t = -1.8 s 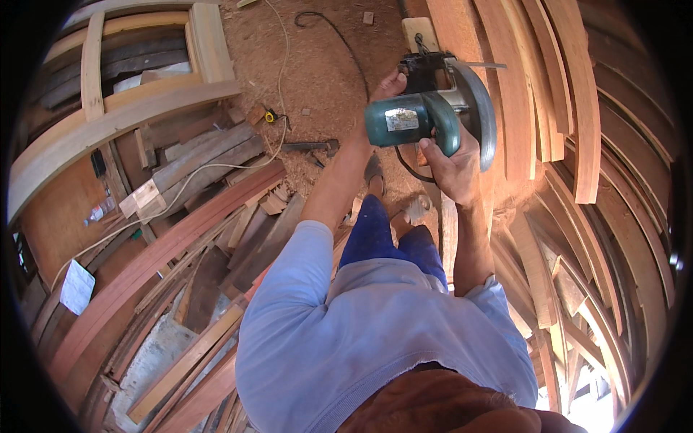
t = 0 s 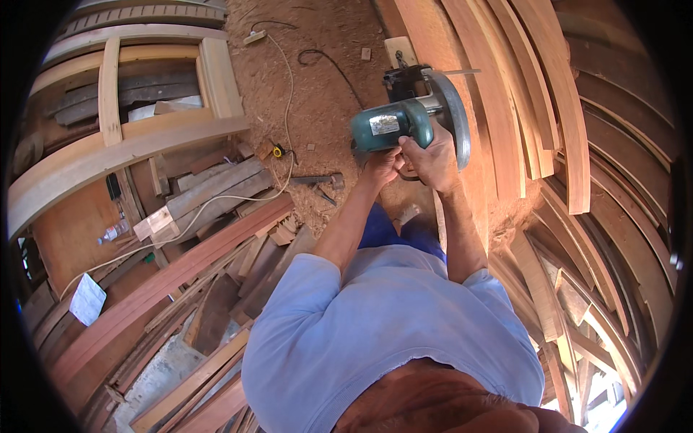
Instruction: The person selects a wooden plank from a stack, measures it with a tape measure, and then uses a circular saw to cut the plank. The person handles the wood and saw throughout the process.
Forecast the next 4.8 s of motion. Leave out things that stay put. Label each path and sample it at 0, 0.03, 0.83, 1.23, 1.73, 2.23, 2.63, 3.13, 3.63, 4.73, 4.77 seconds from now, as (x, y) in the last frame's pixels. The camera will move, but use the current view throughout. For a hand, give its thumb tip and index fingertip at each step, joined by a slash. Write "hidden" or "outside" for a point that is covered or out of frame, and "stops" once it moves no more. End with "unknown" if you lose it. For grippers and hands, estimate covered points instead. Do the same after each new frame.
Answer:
green circular saw: (414, 117) (413, 115) (408, 95) (406, 87) (404, 77) (401, 66) (398, 58) (395, 49) (389, 42) (384, 19) (384, 19)
left hand: (404, 140)/(401, 133) (404, 139)/(401, 131) (399, 124)/(397, 117) (397, 117)/(394, 107) (396, 107)/(392, 98) (394, 94)/(391, 86) (391, 90)/(388, 80) (388, 83)/(383, 72) (385, 73)/(378, 73) (380, 51)/(374, 42) (380, 50)/(375, 42)
right hand: (403, 138)/(404, 126) (403, 136)/(404, 124) (399, 112)/(400, 101) (397, 101)/(398, 91) (394, 89)/(395, 81) (389, 76)/(391, 67) (387, 66)/(387, 56) (383, 53)/(382, 44) (375, 41)/(379, 32) (370, 16)/(370, 11) (370, 16)/(370, 10)

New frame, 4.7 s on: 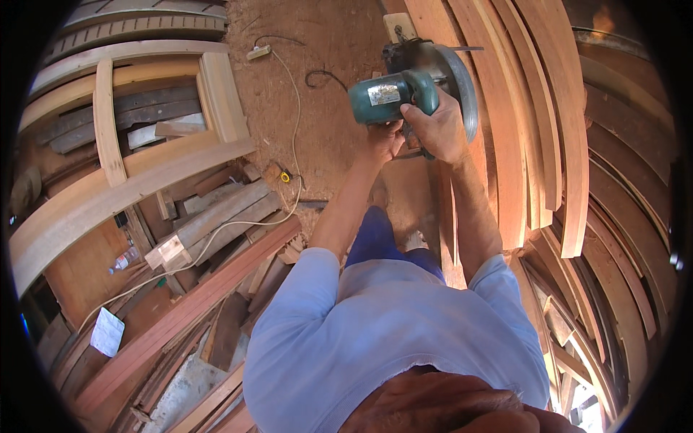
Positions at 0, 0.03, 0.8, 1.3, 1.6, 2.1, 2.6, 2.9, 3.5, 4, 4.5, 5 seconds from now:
green circular saw: (415, 89) (415, 88) (408, 70) (410, 62) (408, 59) (403, 50) (400, 41) (397, 33) (393, 23) (389, 12) (388, 3) outside
left hand: (404, 116)/(397, 101) (404, 115)/(398, 100) (400, 92)/(393, 79) (400, 90)/(393, 79) (397, 92)/(389, 80) (392, 84)/(389, 73) (390, 77)/(389, 68) (390, 69)/(388, 59) (385, 59)/(382, 49) (381, 46)/(378, 36) (379, 38)/(376, 30) (376, 33)/(373, 26)
right hand: (407, 105)/(406, 92) (407, 104)/(406, 91) (399, 76)/(399, 58) (400, 70)/(402, 60) (397, 71)/(398, 56) (390, 59)/(392, 48) (387, 48)/(388, 36) (384, 39)/(385, 29) (381, 25)/(381, 18) (376, 12)/(377, 6) outside outside

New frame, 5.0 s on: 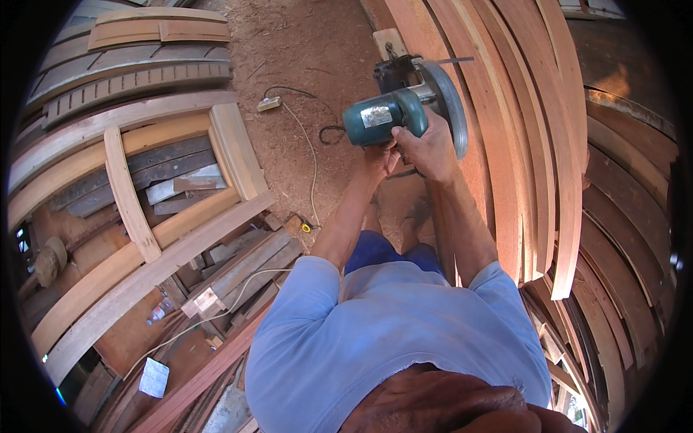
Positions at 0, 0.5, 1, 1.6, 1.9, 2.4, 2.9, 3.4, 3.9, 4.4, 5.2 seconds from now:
green circular saw: (407, 106) (407, 97) (404, 85) (390, 70) (390, 63) (386, 54) (381, 43) (377, 29) (371, 18) (367, 9) outside
left hand: (396, 135)/(391, 120) (397, 121)/(390, 111) (397, 114)/(387, 105) (384, 100)/(382, 97) (389, 105)/(386, 99) (377, 88)/(378, 85) (371, 75)/(375, 73) (381, 70)/(378, 58) (376, 57)/(370, 47) (372, 53)/(368, 45) (366, 33)/(364, 27)
right hand: (397, 130)/(397, 114) (394, 112)/(393, 100) (391, 101)/(393, 91) (377, 87)/(378, 73) (378, 80)/(377, 66) (372, 67)/(371, 55) (368, 49)/(369, 38) (360, 34)/(364, 26) (356, 23)/(357, 16) (351, 8)/(350, 1) outside

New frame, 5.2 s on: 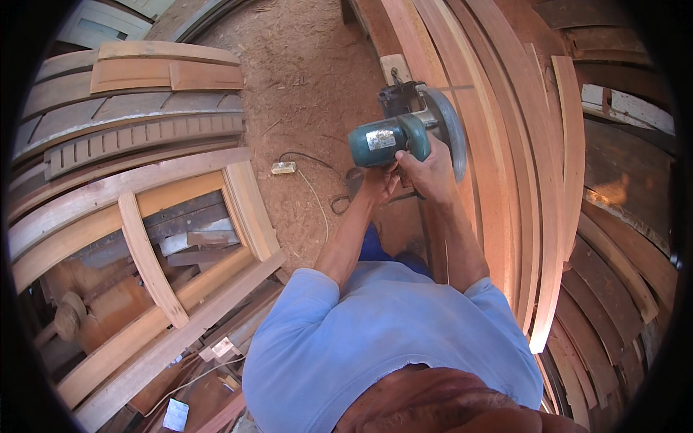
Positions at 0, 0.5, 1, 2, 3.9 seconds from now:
green circular saw: (409, 129) (406, 115) (400, 98) (394, 80) (383, 37)
left hand: (403, 160)/(401, 151) (402, 149)/(402, 138) (396, 133)/(395, 123) (387, 122)/(392, 113) (376, 72)/(381, 68)
right hand: (400, 152)/(400, 138) (397, 137)/(397, 122) (389, 113)/(389, 100) (382, 94)/(380, 82) (366, 35)/(369, 31)

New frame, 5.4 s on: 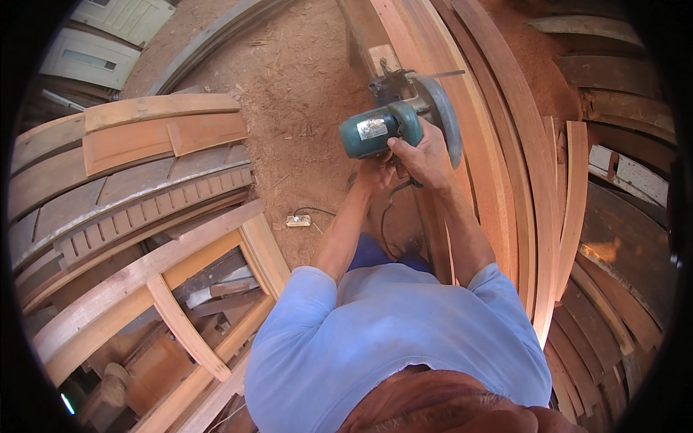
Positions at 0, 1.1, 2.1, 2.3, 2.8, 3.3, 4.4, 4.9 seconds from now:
green circular saw: (403, 117) (393, 92) (387, 70) (388, 70) (386, 67) (377, 53) (369, 31) (366, 21)
left hand: (393, 149)/(393, 138) (379, 126)/(380, 116) (380, 102)/(376, 90) (379, 104)/(373, 94) (378, 100)/(376, 90) (375, 92)/(373, 82) (371, 73)/(367, 63) (365, 61)/(365, 54)
right hand: (394, 142)/(393, 125) (380, 107)/(380, 92) (369, 75)/(370, 66) (370, 74)/(369, 61) (369, 72)/(369, 60) (362, 56)/(360, 45) (352, 33)/(351, 23) (346, 19)/(347, 10)

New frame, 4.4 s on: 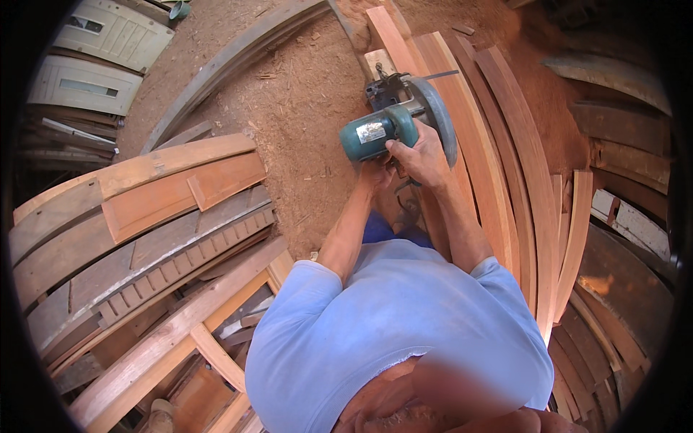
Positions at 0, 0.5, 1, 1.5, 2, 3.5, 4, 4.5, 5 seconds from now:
green circular saw: (401, 119) (397, 107) (391, 97) (387, 86) (381, 74) (370, 49) (367, 44) (362, 35) (359, 27)
left hand: (398, 153)/(394, 140) (393, 141)/(392, 130) (389, 130)/(389, 121) (386, 121)/(385, 112) (374, 107)/(376, 98) (365, 83)/(366, 76) (364, 80)/(363, 72) (362, 71)/(361, 62) (359, 63)/(356, 56)
right hand: (391, 146)/(389, 129) (385, 129)/(384, 111) (381, 118)/(379, 101) (374, 100)/(374, 86) (369, 86)/(368, 72) (354, 53)/(353, 43) (348, 46)/(349, 37) (347, 36)/(345, 28) (340, 24)/(341, 17)

